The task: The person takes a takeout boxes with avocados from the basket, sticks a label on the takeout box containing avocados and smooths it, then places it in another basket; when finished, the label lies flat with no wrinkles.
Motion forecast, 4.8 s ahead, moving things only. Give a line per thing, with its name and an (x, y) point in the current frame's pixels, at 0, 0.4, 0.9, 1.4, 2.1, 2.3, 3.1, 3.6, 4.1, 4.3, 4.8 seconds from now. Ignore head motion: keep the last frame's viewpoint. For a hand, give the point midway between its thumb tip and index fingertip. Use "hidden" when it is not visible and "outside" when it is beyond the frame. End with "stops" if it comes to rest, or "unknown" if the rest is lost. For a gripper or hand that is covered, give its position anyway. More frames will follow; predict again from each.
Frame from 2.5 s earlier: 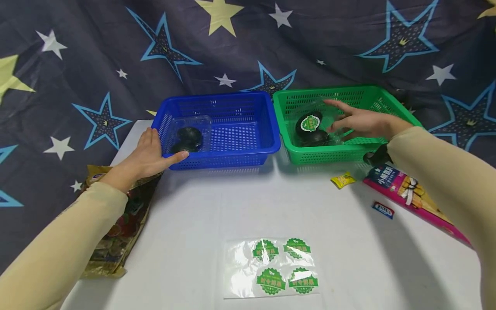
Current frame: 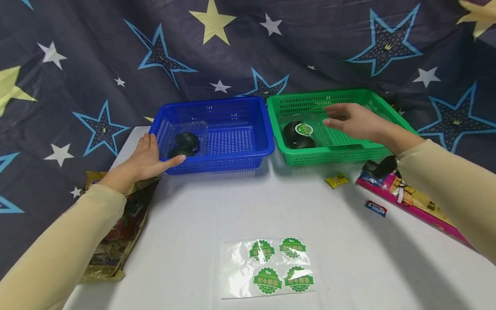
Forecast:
left hand: (172, 145) (172, 145) (177, 144) (246, 251) (244, 241) (209, 168) (174, 145) (174, 145) unknown
right hand: (329, 117) (303, 167) (286, 257) (285, 261) (281, 249) (268, 207) (199, 134) (194, 136) (193, 128) (190, 124) (195, 117)

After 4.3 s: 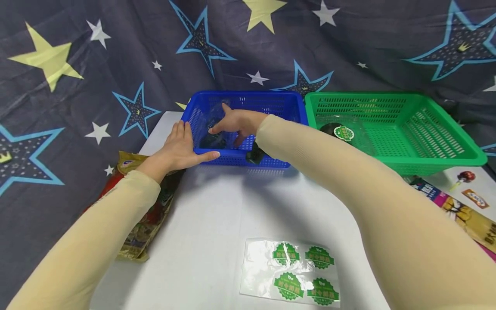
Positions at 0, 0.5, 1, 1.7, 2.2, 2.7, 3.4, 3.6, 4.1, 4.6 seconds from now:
clear plastic box of avocados: (215, 128) (222, 125) (255, 119) (293, 204) (285, 200) stops
right hand: (224, 116) (230, 109) (287, 104) (333, 200) (320, 197) (319, 198) (321, 201) (321, 202) (323, 176) (315, 173)

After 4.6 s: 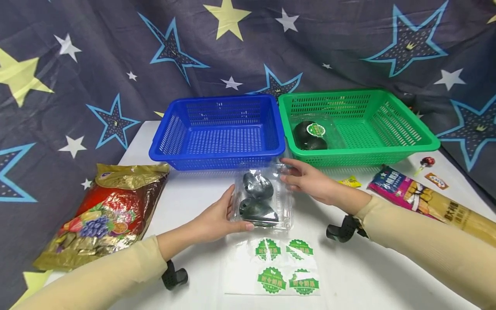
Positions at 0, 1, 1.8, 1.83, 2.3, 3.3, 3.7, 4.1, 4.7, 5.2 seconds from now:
left hand: (250, 202) (242, 198) (236, 183) (236, 183) (240, 187) (246, 184) (247, 187) (250, 196) stops
right hand: (289, 169) (303, 185) (304, 190) (304, 188) (304, 181) (313, 187) (308, 181) (284, 191) (301, 183) (307, 190)

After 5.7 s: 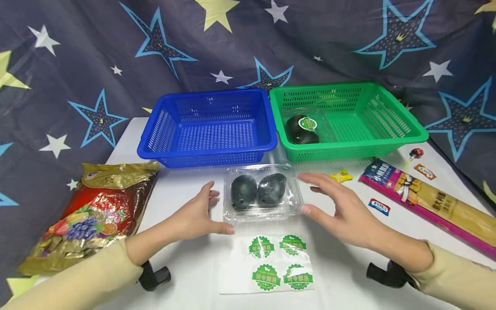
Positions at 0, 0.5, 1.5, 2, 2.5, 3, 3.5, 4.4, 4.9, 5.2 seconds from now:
round green label sticker: (261, 247) (261, 247) (261, 247) (261, 247) (262, 252) (262, 250) (262, 254) (269, 239) (277, 192) (269, 183)
left hand: (231, 206) (246, 251) (252, 256) (253, 255) (257, 245) (257, 244) (252, 242) (246, 241) (226, 212) (237, 192)
right hand: (303, 199) (286, 259) (268, 249) (267, 249) (266, 249) (267, 249) (268, 252) (275, 237) (284, 187) (274, 177)

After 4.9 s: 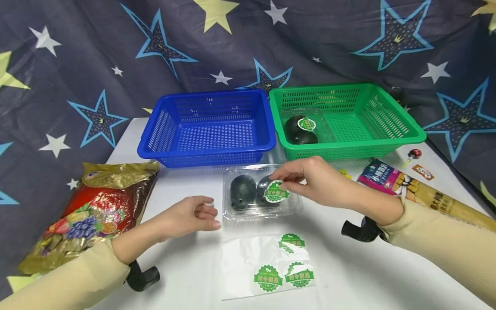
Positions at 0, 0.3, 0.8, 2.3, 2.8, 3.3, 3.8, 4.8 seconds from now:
round green label sticker: (276, 191) (267, 183) (258, 185) stops
left hand: (225, 211) (236, 192) (249, 190) unknown
right hand: (283, 186) (273, 176) (261, 180) (262, 184) (264, 204) (248, 204) (262, 200) (248, 208)

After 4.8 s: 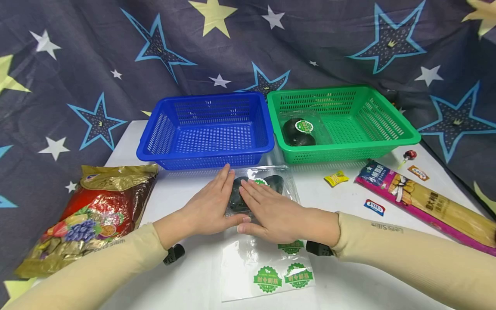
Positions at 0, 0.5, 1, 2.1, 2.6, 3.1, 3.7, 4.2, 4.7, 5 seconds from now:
right hand: (247, 209) (266, 211) (279, 210) (247, 207) (257, 202) (262, 202) (250, 211) (272, 210) (269, 207) (255, 202)

